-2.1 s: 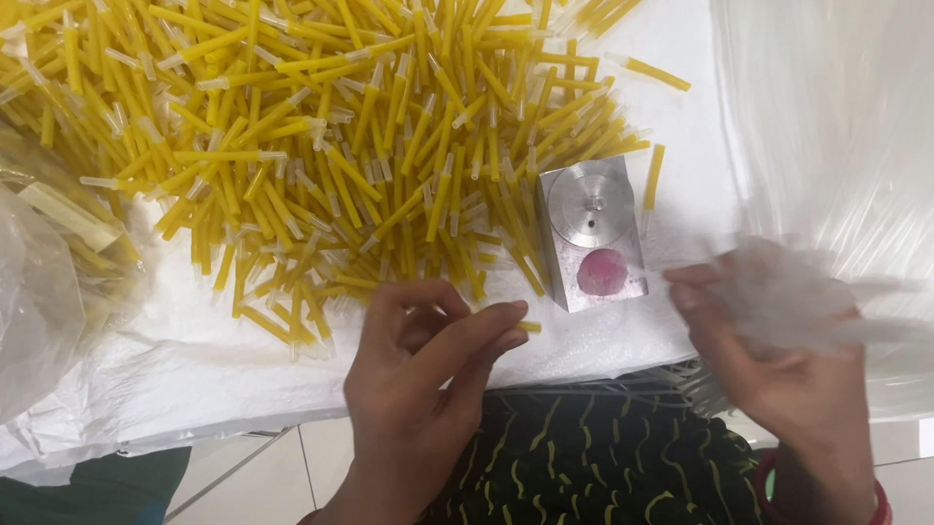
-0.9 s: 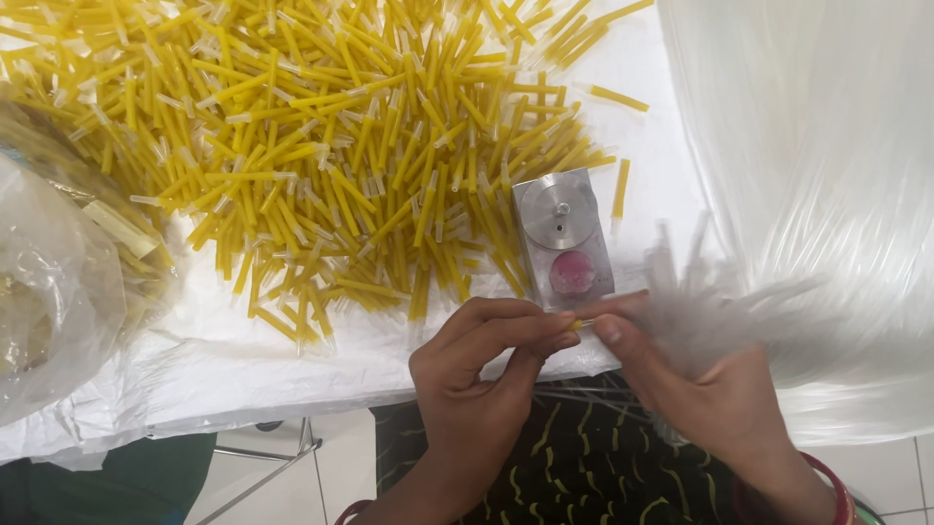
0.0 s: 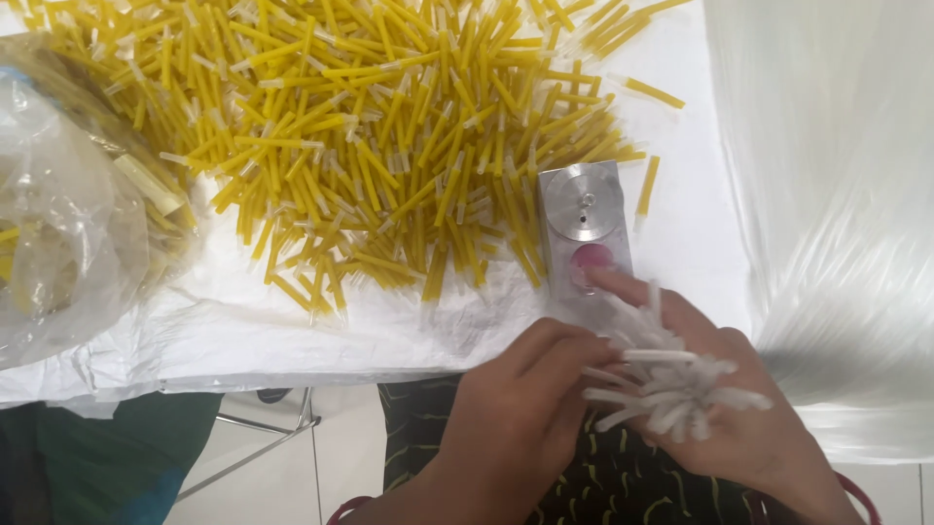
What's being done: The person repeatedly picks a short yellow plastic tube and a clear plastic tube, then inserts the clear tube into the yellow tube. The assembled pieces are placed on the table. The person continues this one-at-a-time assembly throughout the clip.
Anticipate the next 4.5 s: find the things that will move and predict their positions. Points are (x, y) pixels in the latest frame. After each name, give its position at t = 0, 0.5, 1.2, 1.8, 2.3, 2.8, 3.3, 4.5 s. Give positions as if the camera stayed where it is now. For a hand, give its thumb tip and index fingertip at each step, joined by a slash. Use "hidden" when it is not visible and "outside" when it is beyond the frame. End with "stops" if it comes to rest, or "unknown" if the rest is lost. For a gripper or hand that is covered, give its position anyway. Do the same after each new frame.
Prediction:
bundle of long clear tubes: (668, 382) (669, 368) (710, 293) (756, 294) (774, 293) (745, 331) (702, 304) (821, 292)
short yellow tube: hidden hidden hidden hidden (471, 240) (576, 318) (580, 322) hidden
left hand: (585, 392)/(611, 361) (595, 388)/(607, 361) (479, 279)/(466, 273) (472, 281)/(459, 263) (471, 268)/(465, 249) (570, 329)/(566, 308) (551, 330)/(566, 312) (694, 351)/(692, 328)
right hand: (611, 404)/(602, 280) (612, 404)/(611, 273) (631, 298)/(631, 286) (642, 310)/(642, 286) (648, 309)/(646, 284) (617, 335)/(611, 311) (611, 332)/(592, 324) (801, 227)/(744, 232)

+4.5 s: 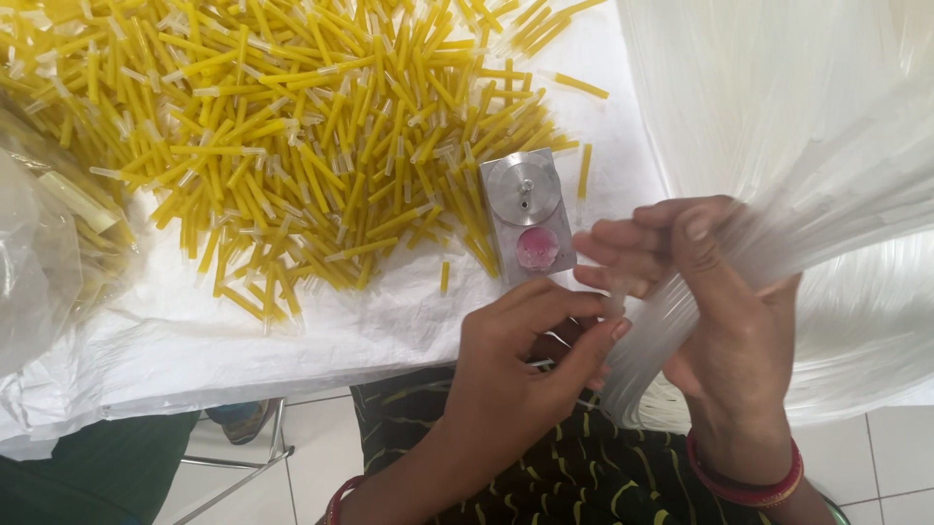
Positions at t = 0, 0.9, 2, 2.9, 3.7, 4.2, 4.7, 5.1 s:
bundle of long clear tubes: (722, 270) (704, 255) (605, 336) hidden (565, 468) (551, 391) (656, 325) (639, 272)
left hand: (622, 335)/(620, 314) (684, 367)/(670, 333) (684, 366)/(666, 364) (673, 368)/(688, 298) (664, 460)/(619, 424) (567, 415)/(570, 389) (522, 341)/(496, 289) (361, 270)/(349, 255)
right hand: (699, 213)/(656, 221) (666, 229)/(627, 139) (695, 370)/(604, 287) (617, 483)/(508, 333) (641, 481)/(514, 399) (541, 432)/(514, 389) (589, 345)/(578, 332) (579, 277)/(590, 260)

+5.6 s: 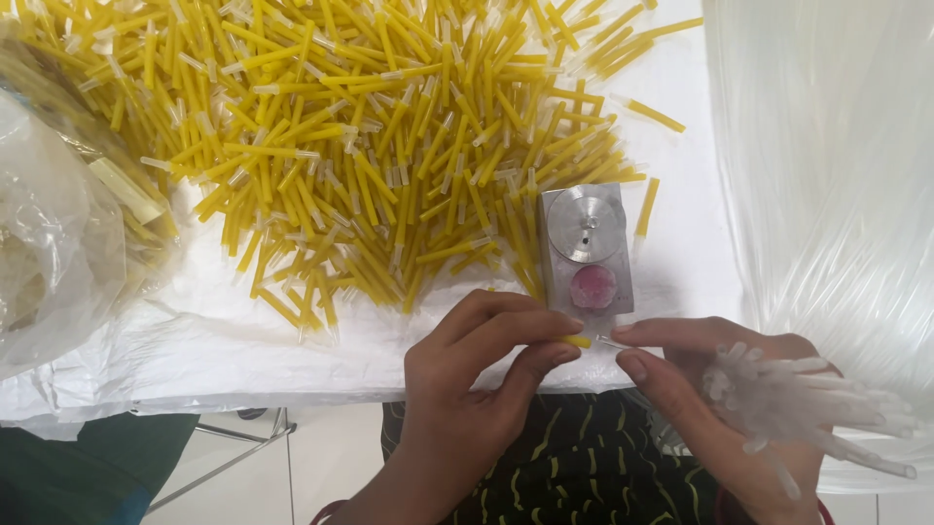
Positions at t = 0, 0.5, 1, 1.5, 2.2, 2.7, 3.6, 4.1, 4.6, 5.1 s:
bundle of long clear tubes: (773, 401) (716, 381) (692, 350) (680, 424) (741, 328) (723, 302) (731, 394) (751, 408) (699, 358) (771, 346)
short yellow tube: (576, 341) (582, 345) (589, 356) hidden hidden hidden hidden hidden hidden hidden
short yellow tube: hidden hidden hidden hidden hidden (465, 211) (585, 321) (585, 332) (585, 335) hidden
left hand: (569, 349)/(563, 318) (560, 349)/(570, 331) (562, 365)/(582, 350) (550, 399)/(576, 379) (500, 283)/(495, 262) (471, 258)/(478, 216) (574, 335)/(572, 306) (580, 349)/(579, 326) (554, 347)/(580, 323) (527, 414)/(539, 387)
right hand: (631, 364)/(633, 334) (612, 357)/(613, 335) (607, 354)/(591, 350) (601, 425)/(576, 380) (659, 327)/(655, 321) (665, 290)/(688, 284) (611, 344)/(620, 317) (625, 353)/(622, 319) (603, 347)/(595, 330) (661, 335)/(630, 325)

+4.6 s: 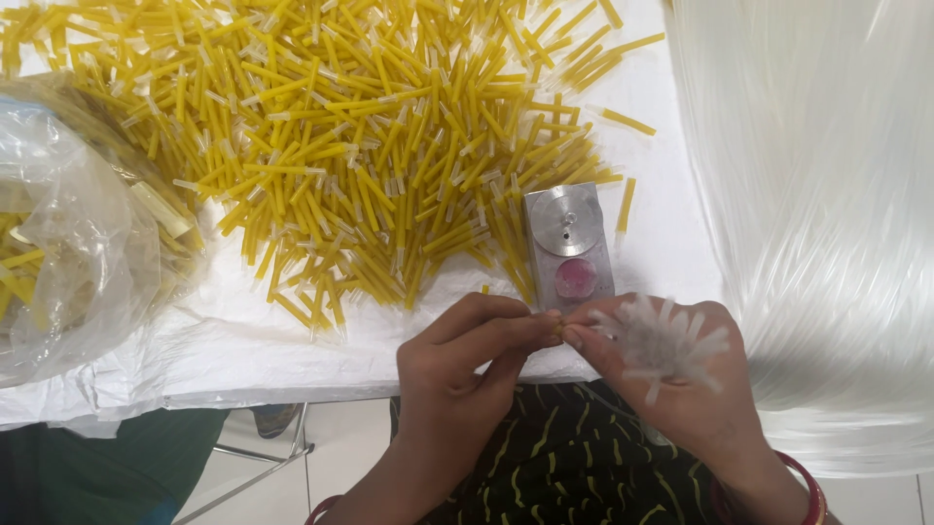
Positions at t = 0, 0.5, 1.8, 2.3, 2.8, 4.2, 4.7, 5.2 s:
bundle of long clear tubes: (664, 347) (723, 331) (705, 372) (660, 351) (710, 357) (701, 355) (726, 364) (675, 346)
short yellow tube: hidden hidden (558, 327) (562, 332) (464, 470) hidden hidden hidden
short yellow tube: hidden hidden hidden hidden hidden (566, 322) (574, 325) (574, 340)
left hand: (531, 341)/(550, 316) (512, 408)/(523, 382) (546, 334)/(549, 317) (537, 338)/(552, 321) (514, 408)/(523, 387) (552, 329)/(551, 308) (561, 334)/(560, 315) (545, 345)/(569, 327)
right hand: (577, 341)/(571, 327) (628, 327)/(601, 320) (597, 336)/(596, 315) (576, 335)/(578, 323) (687, 325)/(638, 310) (598, 322)/(596, 304) (601, 332)/(603, 314) (592, 338)/(580, 337)

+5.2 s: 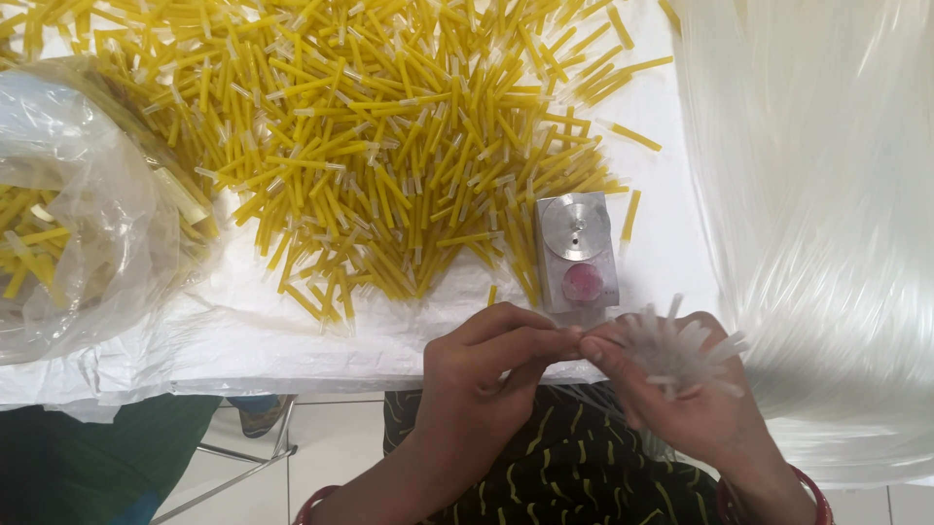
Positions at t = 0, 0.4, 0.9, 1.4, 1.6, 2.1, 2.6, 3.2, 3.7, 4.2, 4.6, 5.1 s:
bundle of long clear tubes: (674, 354) (607, 419) (674, 304) (731, 353) (693, 355) (676, 352) (697, 366) (725, 331) (699, 367) (676, 358) (627, 416) (740, 323)
short yellow tube: hidden hidden (480, 241) (564, 320) (566, 326) (577, 353) hidden hidden hidden hidden hidden hidden
short yellow tube: hidden hidden hidden hidden hidden hidden hidden (538, 275) (574, 320) (576, 347) hidden hidden
left hand: (551, 348)/(575, 331) (553, 399)/(575, 372) (461, 257)/(458, 240) (553, 329)/(553, 305) (556, 327)/(554, 307) (552, 359)/(573, 346) (553, 357)/(562, 342) (518, 284)/(522, 267) (561, 323)/(559, 306) (560, 347)/(574, 338) (565, 400)/(568, 355) (482, 257)/(503, 221)
right hand: (594, 344)/(582, 343) (594, 426)/(570, 381) (629, 308)/(632, 286) (616, 340)/(616, 318) (600, 335)/(601, 321) (596, 354)/(578, 358) (631, 401)/(590, 369) (632, 309)/(627, 293) (597, 331)/(597, 311) (592, 348)/(578, 345) (617, 377)/(601, 365) (640, 321)/(639, 307)

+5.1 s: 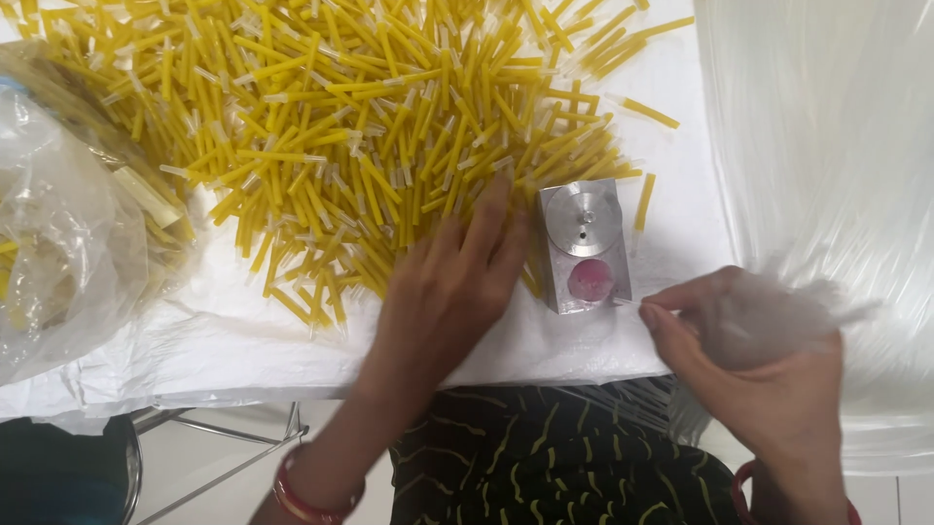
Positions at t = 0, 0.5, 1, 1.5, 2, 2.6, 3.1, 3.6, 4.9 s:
bundle of long clear tubes: (773, 321) (759, 331) (728, 370) (681, 330) (652, 364) (699, 385) (753, 322) (745, 371) (620, 433)
short yellow tube: hidden hidden (580, 322) (586, 324) (569, 359) hidden hidden hidden hidden
short yellow tube: hidden hidden hidden hidden hidden hidden (471, 277) (581, 340) hidden
left hand: (482, 250)/(505, 210) (514, 320)/(547, 279) (571, 333)/(574, 312) (560, 333)/(579, 309) (537, 366)/(562, 351) (552, 381)/(565, 364) (469, 288)/(452, 290) (567, 345)/(569, 324) (562, 417)/(561, 398)
right hand: (659, 317)/(658, 302) (647, 321)/(642, 297) (614, 329)/(619, 316) (604, 332)/(590, 314) (578, 366)/(572, 371) (627, 419)/(585, 380) (664, 319)/(675, 305) (633, 350)/(627, 331) (584, 437)/(573, 411)

